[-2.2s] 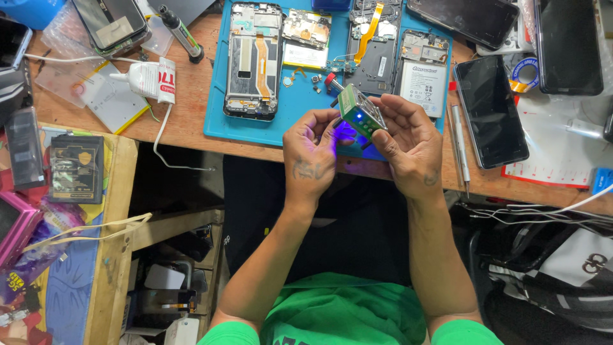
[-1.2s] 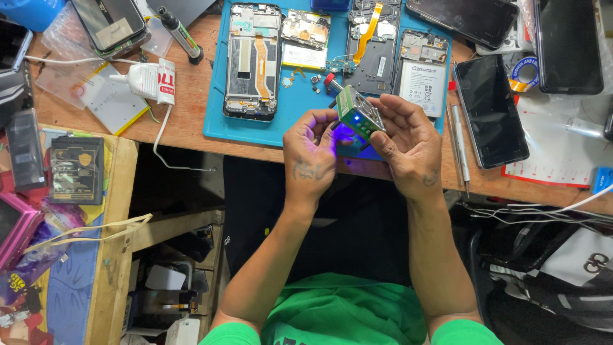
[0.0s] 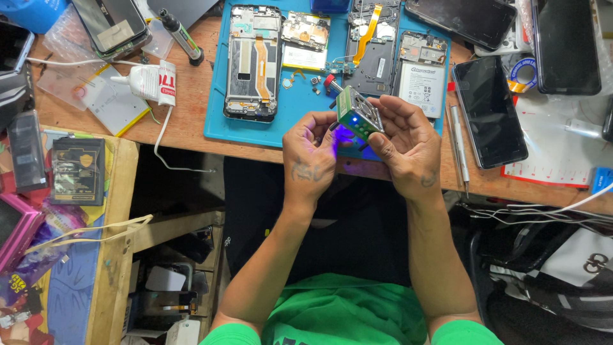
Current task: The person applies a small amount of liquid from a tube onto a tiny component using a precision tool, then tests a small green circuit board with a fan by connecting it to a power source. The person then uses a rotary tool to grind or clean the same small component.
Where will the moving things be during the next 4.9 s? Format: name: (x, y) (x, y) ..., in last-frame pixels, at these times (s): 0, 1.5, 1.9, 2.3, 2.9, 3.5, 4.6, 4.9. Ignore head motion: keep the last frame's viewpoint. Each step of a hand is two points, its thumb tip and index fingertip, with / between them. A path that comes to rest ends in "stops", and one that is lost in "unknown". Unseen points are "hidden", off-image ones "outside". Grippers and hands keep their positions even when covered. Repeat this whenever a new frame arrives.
green UV lamp board with fan: (359, 113) (358, 114) (359, 115) (361, 115) (362, 115) (351, 122) (328, 114) (328, 114)
tiny phone component: hidden hidden hidden hidden (337, 134) (307, 141) (326, 174) (328, 177)
left hand: (343, 124)/(345, 115) (345, 126)/(346, 119) (346, 128)/(348, 122) (342, 128)/(348, 124) (340, 127)/(342, 126) (304, 138)/(305, 138) (324, 175)/(319, 170) (327, 180)/(322, 174)
right hand: (372, 137)/(383, 99) (372, 138)/(384, 99) (371, 140)/(385, 99) (378, 137)/(386, 99) (378, 134)/(377, 108) (357, 141)/(372, 115) (326, 185)/(329, 168) (333, 184)/(335, 175)

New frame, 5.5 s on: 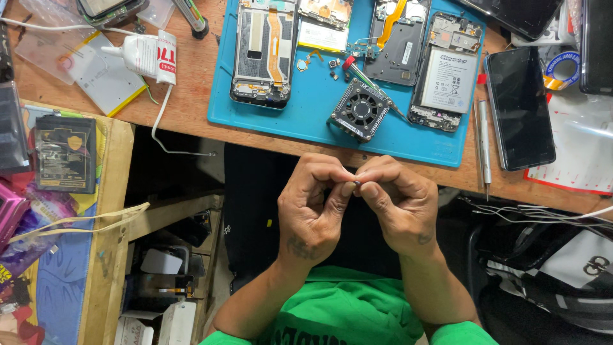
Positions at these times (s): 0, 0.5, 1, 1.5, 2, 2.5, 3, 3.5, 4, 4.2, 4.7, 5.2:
tiny phone component: (356, 182) (356, 183) (351, 179) (354, 182) (353, 179) (359, 176) (355, 176) (364, 176) (377, 181) (381, 185) (327, 136) hidden
left hand: (353, 185)/(349, 179) (355, 185)/(350, 180) (350, 182)/(345, 178) (353, 183)/(348, 178) (351, 183)/(348, 179) (353, 185)/(354, 177) (352, 183)/(349, 176) (362, 184)/(360, 175) (372, 181)/(375, 179) (378, 190)/(380, 185) (320, 142)/(324, 134) (326, 125)/(321, 124)
right hand: (365, 188)/(360, 180) (365, 184)/(361, 180) (374, 180)/(359, 179) (364, 183)/(358, 178) (363, 184)/(358, 179) (370, 178)/(363, 178) (364, 182)/(360, 177) (373, 178)/(367, 178) (383, 184)/(374, 181) (388, 189)/(381, 185) outside outside

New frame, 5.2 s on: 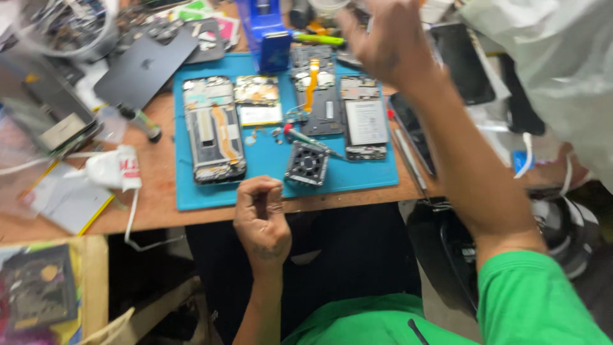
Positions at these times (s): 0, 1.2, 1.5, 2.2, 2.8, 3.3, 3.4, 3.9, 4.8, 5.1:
tiny phone component: hidden hidden hidden hidden (316, 204) (309, 200) (305, 198) (285, 203) (279, 194) (293, 194)
grey pen-shaped rotary tool: hidden hidden hidden hidden (455, 144) (376, 165) (360, 158) (344, 178) (413, 144) (408, 139)
left hand: (279, 186)/(274, 187) (284, 186)/(281, 187) (283, 180)/(281, 179) (277, 182)/(275, 180) (307, 208)/(307, 207) (303, 200)/(304, 196) (298, 197)/(299, 193) (283, 204)/(280, 198) (278, 199)/(277, 187) (291, 199)/(289, 186)
right hand: (349, 25)/(358, 10) outside outside outside (458, 142)/(465, 114) (363, 177)/(375, 147) (343, 183)/(354, 152) (352, 197)/(340, 164) (439, 154)/(425, 139) (438, 142)/(418, 129)

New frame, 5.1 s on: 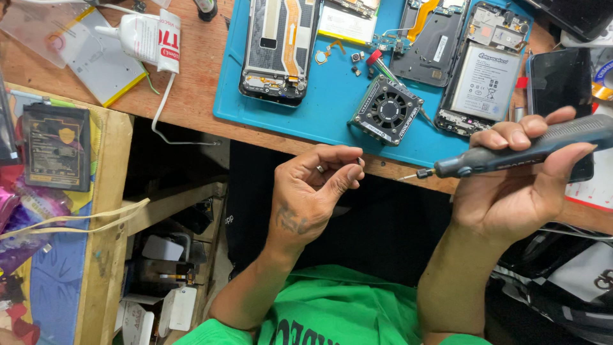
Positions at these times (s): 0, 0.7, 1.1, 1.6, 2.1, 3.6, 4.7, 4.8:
grey pen-shaped rotary tool: (527, 149) (511, 149) (514, 153) (512, 158) (522, 196) (474, 163) stops
right hand: (571, 170)/(549, 142) (573, 157)/(538, 133) (580, 164)/(543, 141) (564, 171)/(539, 143) (593, 233)/(527, 174) (478, 160)/(480, 147) stops

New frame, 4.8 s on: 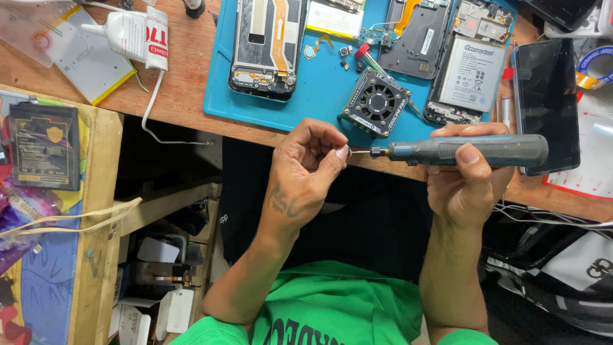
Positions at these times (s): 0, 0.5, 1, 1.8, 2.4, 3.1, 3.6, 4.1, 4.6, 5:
tiny phone component: (349, 151) (347, 148) (336, 146) (343, 169) (349, 195) (337, 152) (331, 144) (323, 138) (319, 139) (309, 139)
grey pen-shaped rotary tool: (465, 150) (469, 153) (470, 161) (452, 190) (390, 187) (472, 156) (484, 155) (478, 152) (479, 182) (452, 105)
left hand: (347, 149)/(345, 143) (345, 148)/(351, 137) (332, 147)/(335, 142) (344, 169)/(337, 165) (345, 194)/(342, 189) (333, 157)/(329, 148) (330, 152)/(326, 140) (322, 144)/(321, 126) (320, 143)/(313, 129) (310, 146)/(304, 124)
right hand: (466, 149)/(467, 136) (475, 152)/(474, 141) (463, 169)/(477, 142) (439, 237)/(487, 173) (355, 204)/(401, 187) (484, 170)/(470, 143) (462, 167)/(474, 135) (466, 165)/(471, 136) (458, 188)/(470, 157) (403, 126)/(444, 84)

